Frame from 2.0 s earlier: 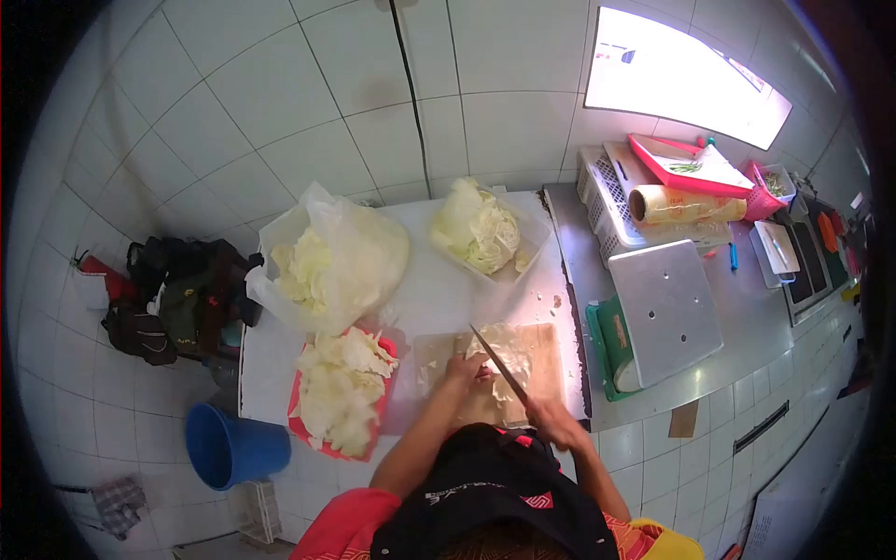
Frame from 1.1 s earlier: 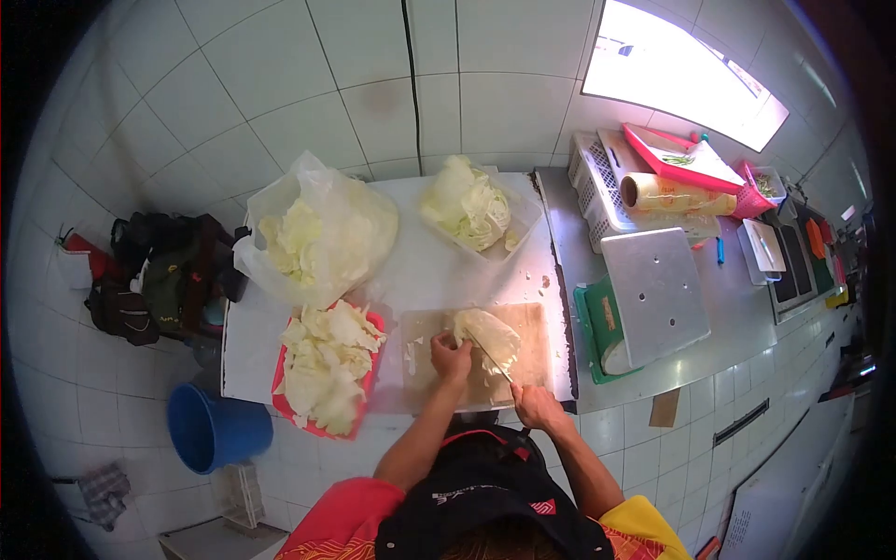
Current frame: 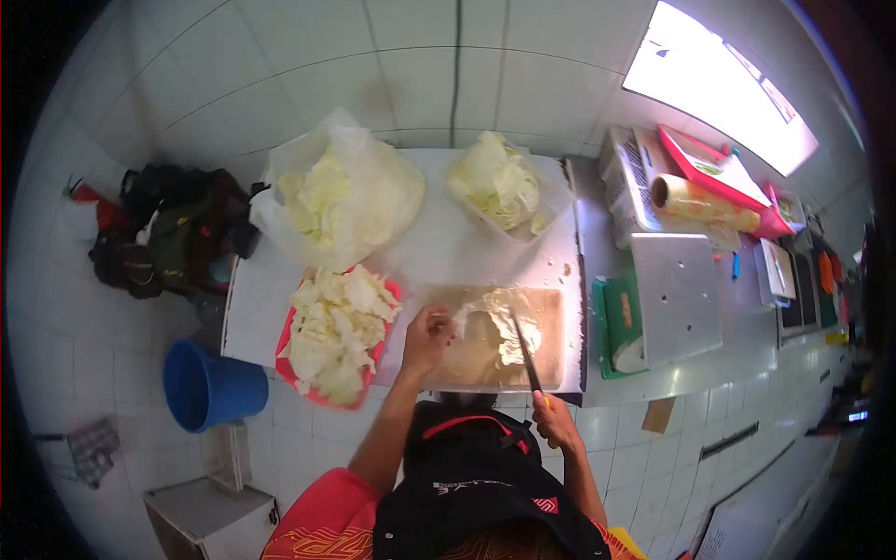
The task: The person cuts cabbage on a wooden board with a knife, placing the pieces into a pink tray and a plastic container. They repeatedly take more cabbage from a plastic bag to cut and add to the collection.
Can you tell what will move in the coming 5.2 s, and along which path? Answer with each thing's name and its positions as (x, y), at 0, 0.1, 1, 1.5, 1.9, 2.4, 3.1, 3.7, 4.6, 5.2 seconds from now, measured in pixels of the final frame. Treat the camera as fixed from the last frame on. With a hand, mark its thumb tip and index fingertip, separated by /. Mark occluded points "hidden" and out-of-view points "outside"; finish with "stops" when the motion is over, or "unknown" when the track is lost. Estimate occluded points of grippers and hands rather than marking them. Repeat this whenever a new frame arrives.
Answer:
yellow-handled kitchen knife: (529, 364) (539, 355) (541, 278) (520, 316) (509, 319) (513, 320) (525, 376) (553, 365) (547, 348) (553, 296)
crinkled pale cabbage leaf: (510, 323) (510, 323) (515, 309) (530, 305) (528, 306) (528, 306) (518, 309) (536, 308) (295, 189) (309, 173)
left hand: (455, 325)/(445, 308) (434, 327)/(426, 310) (487, 306)/(474, 278) (498, 308)/(490, 287) (499, 309)/(491, 288) (502, 310)/(490, 291) (496, 309)/(484, 293) (520, 295)/(511, 283) (334, 199)/(313, 183) (298, 147)/(264, 147)
right hand: (536, 393)/(540, 413) (530, 387)/(538, 400) (542, 321)/(552, 323) (519, 343)/(513, 362) (511, 345)/(508, 359) (516, 343)/(513, 359) (537, 415)/(538, 433) (557, 402)/(554, 420) (553, 377)/(554, 397) (542, 330)/(551, 344)

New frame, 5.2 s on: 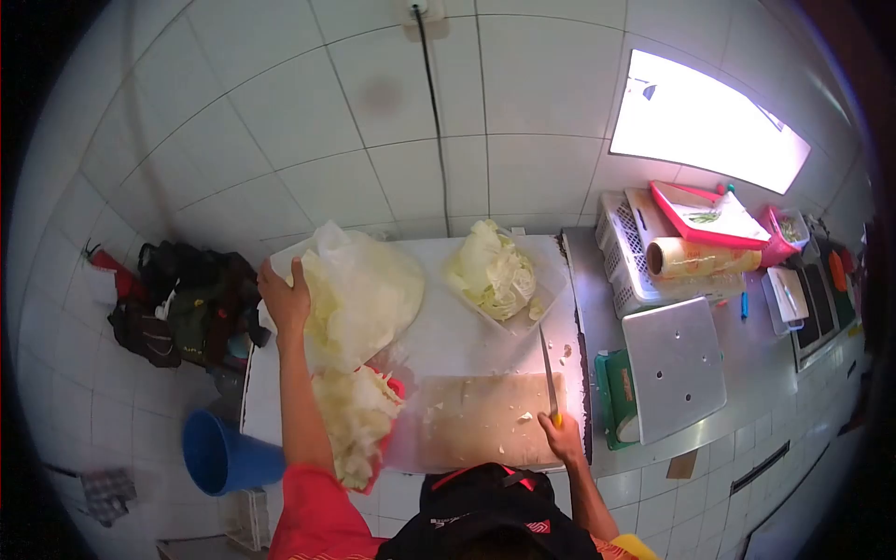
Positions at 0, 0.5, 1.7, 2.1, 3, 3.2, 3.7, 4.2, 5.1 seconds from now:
yellow-handled kitchen knife: (550, 382) (520, 238) (524, 413) (524, 418) (547, 401) (529, 372) (508, 366) (363, 377) (542, 473)
small cabbage leaf piece: hidden (492, 301) (512, 421) (513, 421) (444, 383) (303, 308) (306, 279) hidden hidden
large pale cabbage leaf: hidden hidden (478, 258) (478, 258) (478, 258) (478, 258) (478, 258) (478, 258) (496, 266)
left hand: (296, 261)/(265, 259) (477, 292)/(462, 279) (513, 400)/(501, 397) (513, 397)/(501, 396) (439, 385)/(433, 361) (310, 326)/(291, 311) (311, 283)/(298, 274) (224, 321)/(221, 306) (521, 268)/(511, 269)
right hand: (540, 416)/(551, 428) (501, 282)/(513, 283) (535, 441)/(536, 457) (534, 447)/(535, 457) (534, 432)/(552, 438) (517, 404)/(536, 407) (497, 405)/(508, 404) (372, 400)/(375, 390) (553, 462)/(563, 469)

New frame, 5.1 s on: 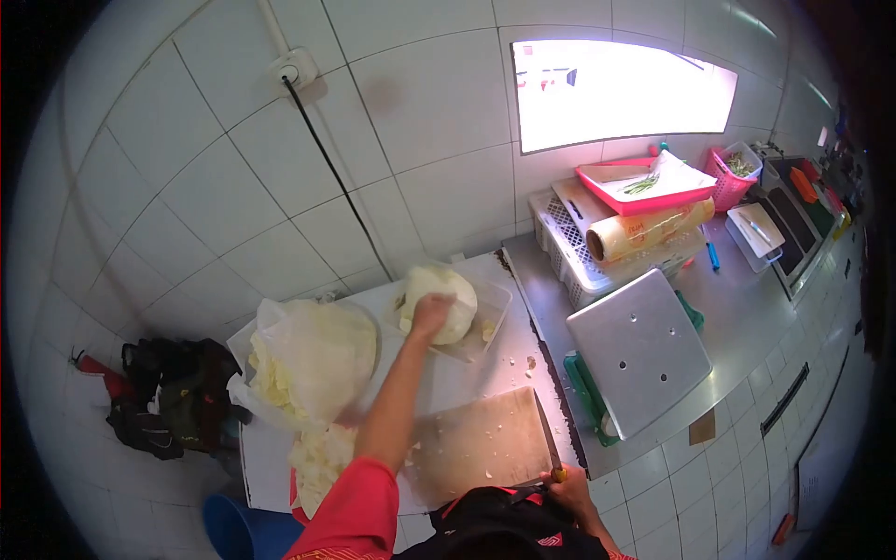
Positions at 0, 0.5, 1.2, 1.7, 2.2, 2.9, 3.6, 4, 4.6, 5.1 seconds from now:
yellow-handled kitchen knife: (533, 489) (543, 410) (542, 414) (547, 464) (524, 479) (535, 489) (532, 466) (519, 474) (515, 471) (539, 476)
large pale cabbage leaf: (440, 298) (409, 274) (435, 379) (484, 436) (487, 441) (489, 444) (486, 418) (489, 429) (486, 431) (464, 414)
left hand: (456, 296)/(449, 300) (376, 277)/(392, 270) (459, 428)/(457, 405) (489, 471)/(494, 458) (490, 475)/(497, 467) (492, 470)/(494, 461) (460, 454)/(462, 455) (453, 449)/(452, 451) stops
right hand: (542, 476)/(555, 480) (538, 446)/(552, 453) (550, 453)/(549, 459) (555, 494)/(556, 499) (542, 505)/(547, 515) (553, 514)/(560, 523) (557, 488)/(565, 484) (552, 491)/(561, 484) (544, 493)/(554, 487) (563, 500)/(568, 494)

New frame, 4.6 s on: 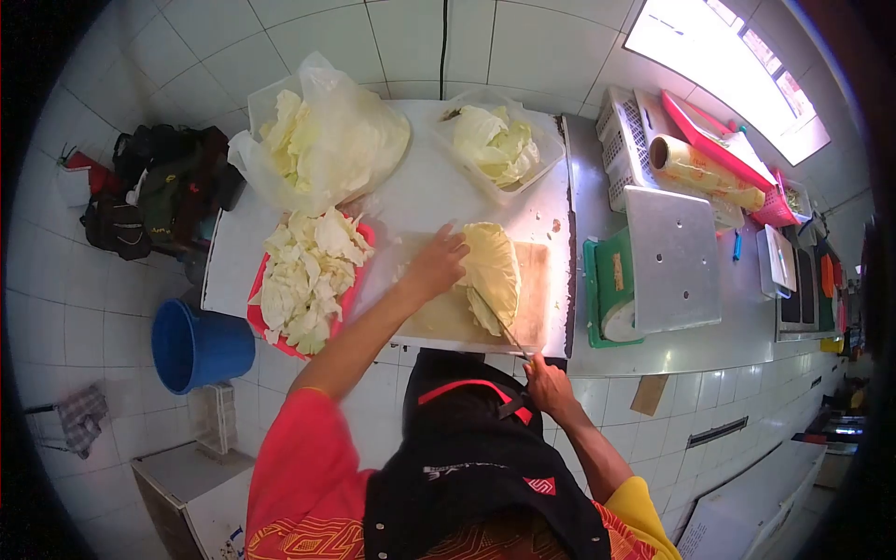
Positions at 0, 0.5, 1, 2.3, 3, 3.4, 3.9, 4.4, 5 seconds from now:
yellow-handled kitchen knife: (505, 329) (528, 344) (508, 278) (524, 335) (527, 294) (538, 291) (522, 247) (533, 255) (435, 204)
large pale cabbage leaf: (490, 274) (475, 248) (473, 255) (468, 238) (477, 236) (461, 225) (435, 236) stops
handful of cabbage trimmings: hidden hidden (514, 268) (514, 268) (514, 268) (514, 268) (504, 266) (499, 287) (461, 280)
left hand: (455, 270)/(454, 272) (451, 275)/(458, 277) (473, 294)/(480, 287) (468, 282)/(474, 278) (453, 271)/(457, 274) (438, 262)/(447, 263) (469, 301)/(481, 278) (519, 306)/(513, 292) (510, 295)/(507, 288)
right hand: (526, 366)/(537, 363) (543, 381)/(549, 378) (513, 318)/(516, 326) (542, 367)/(552, 373) (549, 314)/(564, 319) (566, 312)/(578, 315) (519, 297)/(534, 288) (513, 302)/(529, 296) (415, 286)/(431, 270)

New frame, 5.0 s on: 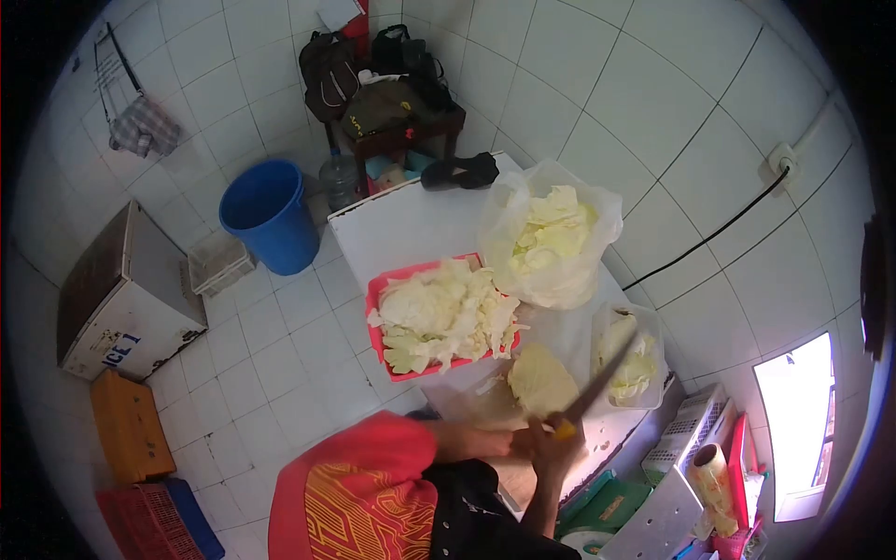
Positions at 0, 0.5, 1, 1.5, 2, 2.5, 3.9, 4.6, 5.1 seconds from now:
yellow-handled kitchen knife: (595, 388) (510, 281) (602, 366) (619, 404) (592, 433) (586, 451) (518, 456) (527, 449) (529, 446)
large pale cabbage leaf: (542, 381) (542, 381) (541, 384) (548, 403) (528, 413) (543, 424) (532, 429) (532, 423) (534, 421)
handful of cabbage trimmings: (543, 434) (484, 369) (480, 304) hidden hidden hidden hidden hidden hidden
left hand: (547, 464)/(549, 458) (473, 372)/(461, 359) (467, 293)/(461, 282) (497, 312)/(496, 306) (517, 403)/(511, 392) (534, 419)/(532, 394) (540, 413)/(552, 396) (546, 405)/(553, 392) (548, 403)/(555, 388)
right hand: (532, 419)/(548, 418) (506, 331)/(520, 322) (570, 408)/(588, 402) (574, 431)/(584, 432) (545, 450)/(550, 453) (546, 463)/(548, 473) (515, 483)/(518, 492) (525, 477)/(526, 490) (526, 476)/(526, 488)

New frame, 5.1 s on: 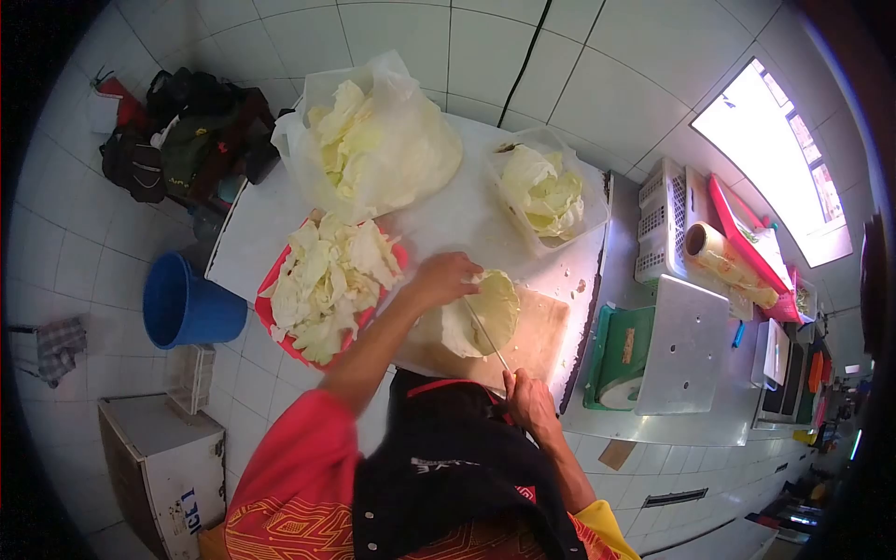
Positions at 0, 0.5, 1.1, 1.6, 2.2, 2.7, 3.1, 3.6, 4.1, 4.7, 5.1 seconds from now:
yellow-handled kitchen knife: (491, 344) (491, 344) (481, 336) (500, 384) (501, 397) (487, 341) (483, 344) (519, 373) (482, 313) (498, 386) (538, 358)
large pale cabbage leaf: (482, 315) (481, 316) (478, 311) (480, 310) (486, 282) (493, 282) (497, 280) (513, 292) (513, 292) (522, 302) (522, 266)
cut cabbage leaf half: hidden hidden hidden hidden hidden hidden hidden (453, 283) (440, 267) stops
left hand: (476, 293)/(477, 272) (477, 294)/(477, 274) (479, 289)/(482, 270) (463, 275)/(471, 262) (461, 306)/(445, 289) (482, 319)/(450, 297) (482, 323)/(449, 297) (449, 314)/(429, 287) (473, 321)/(471, 309) (518, 286)/(522, 277) (508, 259)/(507, 242)
right hand: (507, 375)/(520, 385) (506, 376)/(517, 387) (491, 364)/(498, 375) (514, 422)/(520, 430) (511, 433)/(514, 444) (487, 372)/(484, 391) (482, 374)/(484, 387) (502, 404)/(507, 419) (478, 346)/(488, 357) (494, 420)/(500, 432) (520, 390)/(519, 404)

